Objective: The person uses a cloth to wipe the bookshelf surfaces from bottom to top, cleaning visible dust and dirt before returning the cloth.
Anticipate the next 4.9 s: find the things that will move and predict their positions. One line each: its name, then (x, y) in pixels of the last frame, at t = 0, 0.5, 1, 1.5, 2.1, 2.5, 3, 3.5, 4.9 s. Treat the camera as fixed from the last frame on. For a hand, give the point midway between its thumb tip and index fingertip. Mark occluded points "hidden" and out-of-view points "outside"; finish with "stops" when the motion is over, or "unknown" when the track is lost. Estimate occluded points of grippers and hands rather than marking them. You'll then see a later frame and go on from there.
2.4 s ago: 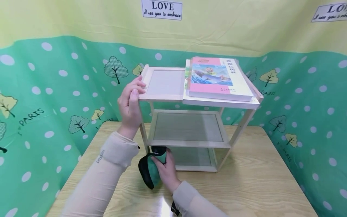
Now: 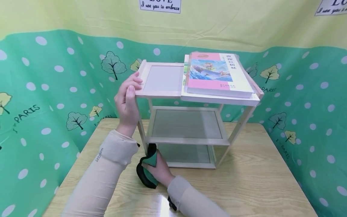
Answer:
green and black cloth: (147, 168) (154, 165) (153, 154) (151, 150) (148, 153) (147, 156) (148, 156) (149, 164) (145, 166)
right hand: (143, 158) (151, 154) (152, 143) (150, 147) (150, 150) (147, 152) (148, 150) (148, 152) (146, 153)

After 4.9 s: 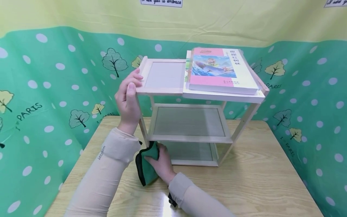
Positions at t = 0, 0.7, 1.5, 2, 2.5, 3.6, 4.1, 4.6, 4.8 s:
green and black cloth: (147, 163) (151, 166) (152, 166) (149, 165) (149, 165) (180, 171) (200, 174) (220, 182) (227, 183)
right hand: (148, 151) (149, 157) (152, 154) (151, 150) (151, 150) (178, 157) (197, 160) (217, 169) (225, 171)

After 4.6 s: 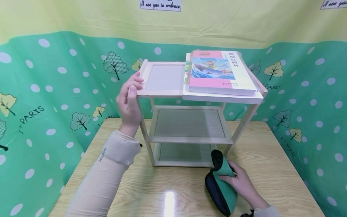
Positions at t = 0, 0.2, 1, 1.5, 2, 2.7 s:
green and black cloth: (221, 183) (228, 183) (240, 177) (235, 177) (235, 176) hidden
right hand: (218, 170) (225, 172) (240, 166) (232, 169) (232, 168) unknown

